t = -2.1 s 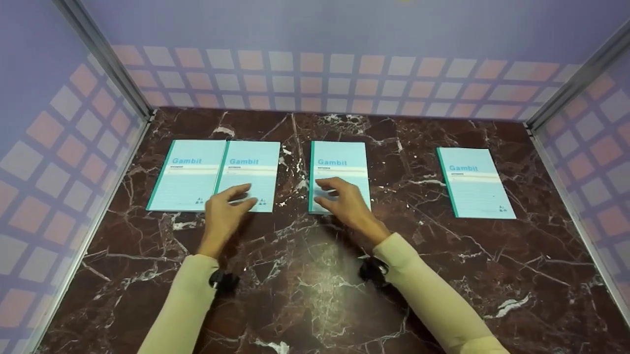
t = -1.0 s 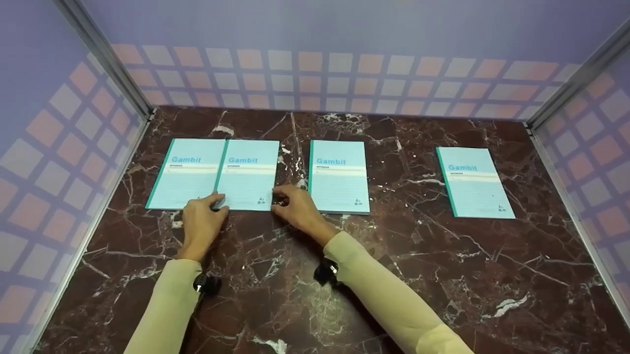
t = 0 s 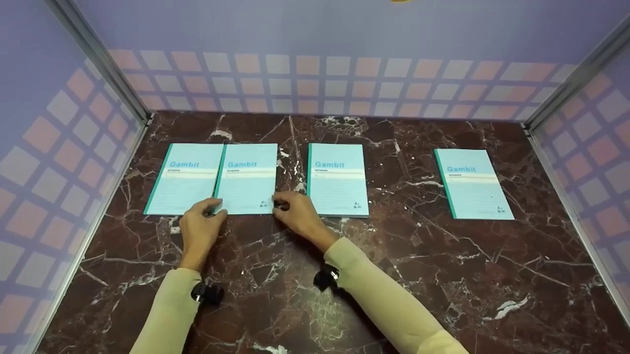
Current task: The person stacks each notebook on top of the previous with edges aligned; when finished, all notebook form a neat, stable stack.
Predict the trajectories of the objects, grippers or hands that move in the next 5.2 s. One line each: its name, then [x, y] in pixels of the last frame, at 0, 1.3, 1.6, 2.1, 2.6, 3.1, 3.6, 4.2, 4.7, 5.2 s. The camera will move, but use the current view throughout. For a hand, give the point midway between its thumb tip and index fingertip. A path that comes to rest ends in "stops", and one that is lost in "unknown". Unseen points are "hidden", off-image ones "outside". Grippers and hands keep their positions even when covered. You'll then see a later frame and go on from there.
light blue Gambit notebook: [246, 178] [253, 175] [257, 172] [273, 165] [295, 163] [315, 165] [326, 167] [335, 173] stops
left hand: [220, 200] [219, 189] [225, 187] [241, 187] [263, 186] [284, 187] [296, 188] [306, 193] [308, 196] [309, 198]
right hand: [271, 199] [276, 187] [282, 183] [299, 177] [320, 177] [338, 180] [349, 184] [357, 190] [359, 195] [359, 198]

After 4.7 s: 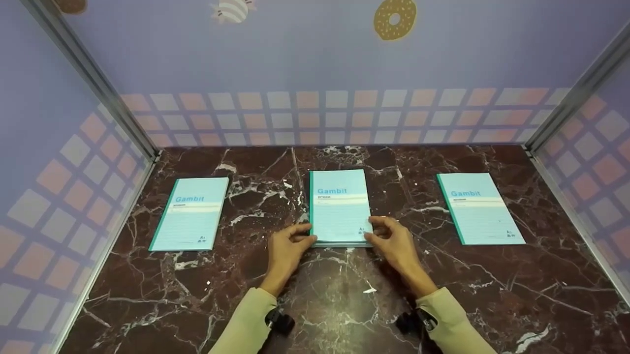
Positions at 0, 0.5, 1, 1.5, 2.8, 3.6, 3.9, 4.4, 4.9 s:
left hand: [312, 227] [313, 228] [313, 232] [312, 233] [296, 233] [217, 221] [189, 224] [171, 229] [158, 236]
right hand: [364, 224] [364, 227] [362, 229] [362, 230] [346, 219] [277, 221] [255, 225] [234, 236] [218, 240]

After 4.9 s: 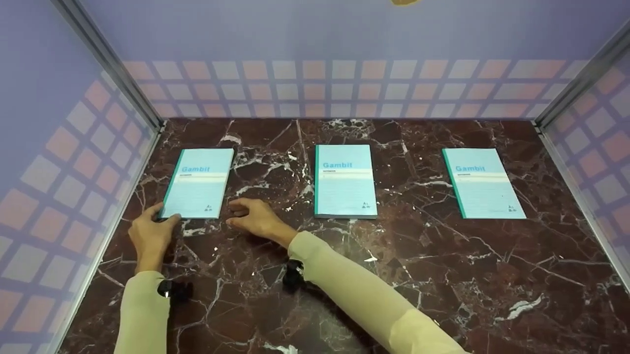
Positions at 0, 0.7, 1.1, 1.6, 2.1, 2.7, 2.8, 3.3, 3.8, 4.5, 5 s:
light blue Gambit notebook: [198, 182] [200, 184] [207, 186] [215, 189] [230, 180] [270, 163] [277, 162] [303, 155] [323, 154] [343, 165] [347, 173]
left hand: [167, 204] [165, 209] [173, 206] [186, 210] [201, 207] [239, 193] [245, 192] [271, 185] [292, 182] [311, 189] [318, 196]
right hand: [224, 209] [218, 213] [237, 203] [249, 189] [261, 188] [299, 179] [305, 179] [331, 177] [351, 177] [369, 187] [373, 192]

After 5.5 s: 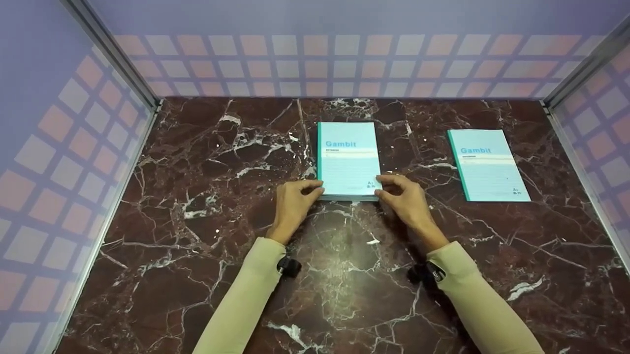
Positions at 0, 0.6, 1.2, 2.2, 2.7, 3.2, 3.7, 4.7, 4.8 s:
left hand: [320, 182] [319, 185] [318, 186] [333, 173] [371, 169] [410, 175] [439, 171] [463, 182] [463, 182]
right hand: [372, 182] [372, 186] [370, 185] [384, 181] [430, 170] [478, 170] [503, 177] [511, 188] [510, 188]

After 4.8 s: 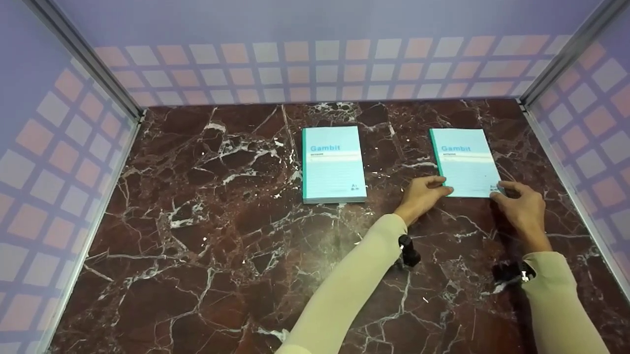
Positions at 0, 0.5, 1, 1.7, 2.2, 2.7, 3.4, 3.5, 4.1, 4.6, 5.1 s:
light blue Gambit notebook: [466, 162] [465, 163] [455, 166] [436, 157] [406, 150] [372, 144] [339, 148] [336, 149] [333, 156] [333, 161] [333, 162]
left hand: [445, 179] [443, 176] [431, 171] [408, 167] [375, 166] [342, 165] [309, 171] [307, 172] [304, 178] [304, 183] [306, 190]
right hand: [491, 183] [488, 186] [480, 187] [459, 180] [429, 171] [396, 164] [364, 166] [361, 167] [357, 172] [357, 179] [357, 185]

